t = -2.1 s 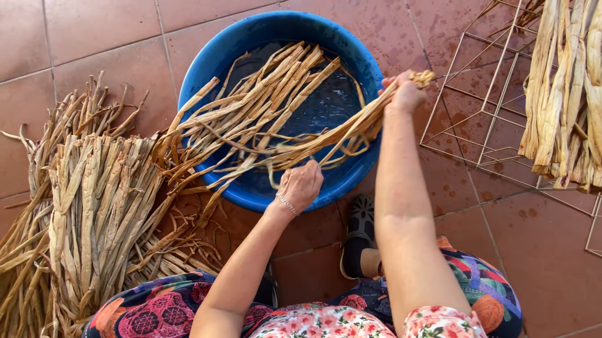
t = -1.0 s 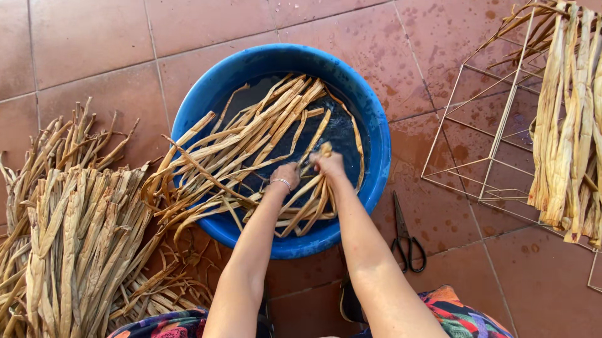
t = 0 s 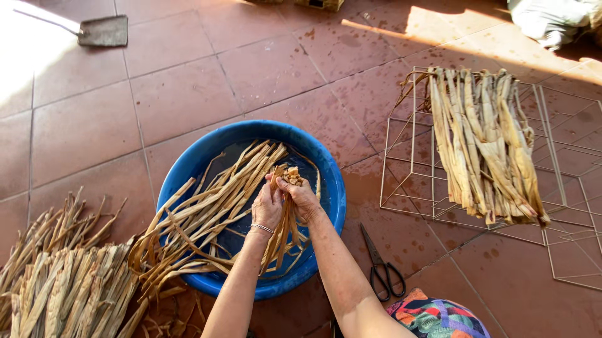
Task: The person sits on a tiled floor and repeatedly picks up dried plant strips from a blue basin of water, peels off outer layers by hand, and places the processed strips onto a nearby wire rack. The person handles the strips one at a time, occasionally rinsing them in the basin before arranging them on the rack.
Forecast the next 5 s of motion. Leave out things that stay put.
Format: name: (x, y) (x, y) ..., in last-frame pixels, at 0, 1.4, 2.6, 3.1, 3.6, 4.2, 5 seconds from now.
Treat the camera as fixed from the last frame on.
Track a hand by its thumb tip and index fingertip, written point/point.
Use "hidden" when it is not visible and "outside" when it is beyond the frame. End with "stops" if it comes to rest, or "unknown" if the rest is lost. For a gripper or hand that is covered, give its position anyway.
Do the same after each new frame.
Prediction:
bunch of dried plant strips: (285, 216) (300, 215) (311, 215) (300, 224) (298, 225) (293, 226) (280, 228)
left hand: (277, 190)/(273, 181) (296, 210)/(295, 217) (270, 206)/(273, 216) (249, 213)/(246, 196) (252, 204)/(252, 206) (249, 196)/(246, 195) (264, 206)/(262, 198)
right hand: (277, 180)/(272, 178) (304, 174)/(306, 172) (317, 152)/(320, 147) (280, 196)/(277, 191) (273, 193)/(276, 189) (269, 194)/(273, 189) (265, 203)/(265, 197)

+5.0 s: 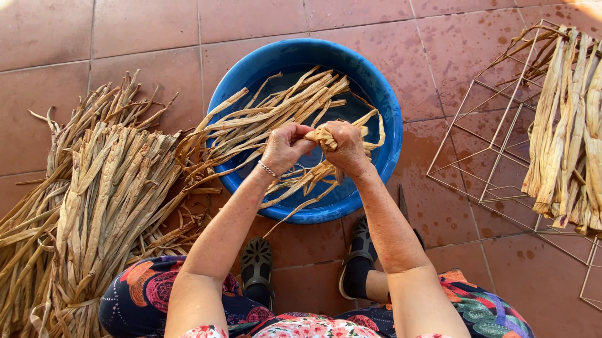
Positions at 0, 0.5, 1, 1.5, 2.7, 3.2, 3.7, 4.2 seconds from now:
bunch of dried plant strips: (325, 169) (338, 166) (329, 170) (320, 190) (364, 90) (382, 88) (380, 116) (384, 127)
left hand: (314, 142)/(313, 133) (299, 135)/(297, 130) (295, 174)/(300, 165) (281, 196)/(285, 192) (367, 152)/(353, 102) (332, 146)/(329, 138) (317, 176)/(309, 162) (300, 159)/(300, 157)
right hand: (316, 139)/(319, 133) (359, 115)/(357, 118) (352, 126)/(348, 125) (340, 148)/(346, 141) unknown

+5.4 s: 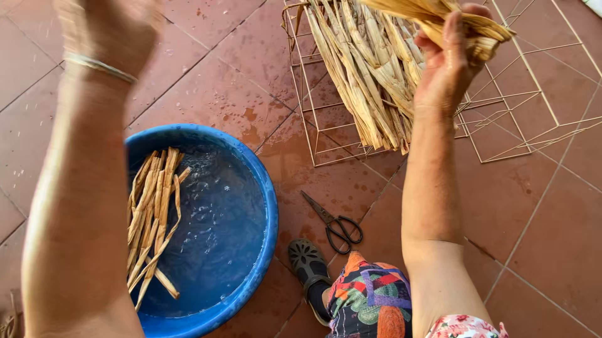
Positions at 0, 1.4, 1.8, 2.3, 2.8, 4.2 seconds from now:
bunch of dried plant strips: (423, 14) (376, 66) (376, 66) hidden hidden hidden
thin bunch of dried plant strips: hidden hidden (208, 194) (233, 218) (241, 202) (246, 233)
right hand: (450, 25)/(462, 11) (324, 111)/(324, 98) (223, 195)/(234, 193) (224, 198)/(220, 203) (233, 154)/(230, 163) (219, 203)/(216, 205)

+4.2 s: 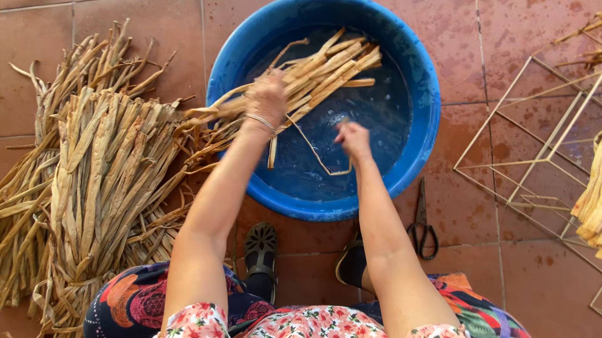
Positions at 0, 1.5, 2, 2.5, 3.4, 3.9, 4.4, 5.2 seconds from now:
thin bunch of dried plant strips: (334, 173) (364, 140) (400, 138) (412, 136) (331, 140) (322, 128) (306, 128) (321, 129)
left hand: (275, 92)/(276, 81) (351, 161)/(344, 165) (357, 176)/(350, 180) (315, 172)/(317, 166) (302, 153)/(301, 143) (305, 136)/(304, 130) (284, 127)/(287, 123) (304, 127)/(306, 118)
right hand: (338, 130)/(333, 128) (397, 86)/(390, 91) (482, 64)/(469, 69) (554, 50)/(534, 53) (358, 109)/(354, 108) (353, 122)/(355, 108) (328, 138)/(326, 137) (341, 132)/(336, 141)

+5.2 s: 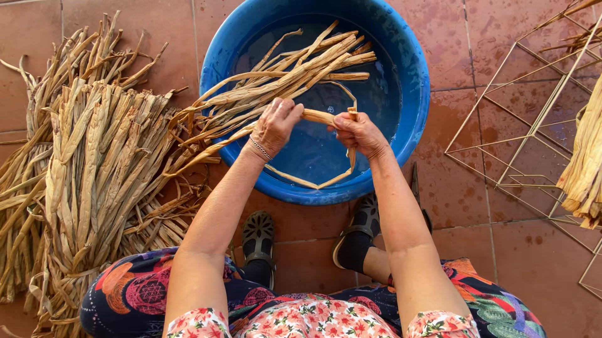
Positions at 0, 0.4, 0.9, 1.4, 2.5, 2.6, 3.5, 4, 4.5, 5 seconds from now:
thin bunch of dried plant strips: (315, 116) (320, 123) (323, 123) (314, 124) (357, 129) (363, 122) (405, 132) (412, 126) (339, 156) (339, 151)
left hand: (298, 114)/(300, 105) (314, 126)/(312, 132) (325, 130)/(321, 110) (310, 120)/(309, 119) (343, 148)/(340, 165) (346, 146)/(343, 162) (333, 182)/(321, 188) (265, 189)/(257, 189) (272, 119)/(267, 110) (288, 143)/(288, 137)
right hand: (334, 119)/(329, 128) (327, 118)/(325, 116) (326, 118)/(324, 114) (316, 123)/(314, 120) (384, 81)/(383, 81) (394, 72)/(394, 72) (516, 60)/(518, 56) (565, 53)/(561, 50) (350, 85)/(350, 88) (347, 87)/(341, 93)

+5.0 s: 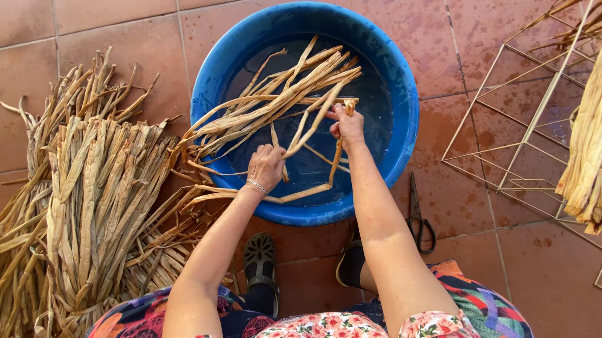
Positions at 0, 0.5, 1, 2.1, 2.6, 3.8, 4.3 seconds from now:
thin bunch of dried plant strips: (335, 164) (329, 155) (334, 153) (384, 143) (360, 126) (330, 156) (347, 137)
left hand: (283, 161)/(283, 155) (318, 136)/(312, 124) (335, 121)/(336, 135) (313, 208)/(305, 213) (277, 162)/(274, 142) (324, 122)/(323, 126) (342, 143)/(337, 148)
right hand: (337, 101)/(332, 107) (328, 112)/(330, 109) (342, 101)/(336, 105) (472, 81)/(468, 80) (425, 61)/(423, 65) (325, 111)/(321, 113) (360, 97)/(359, 99)

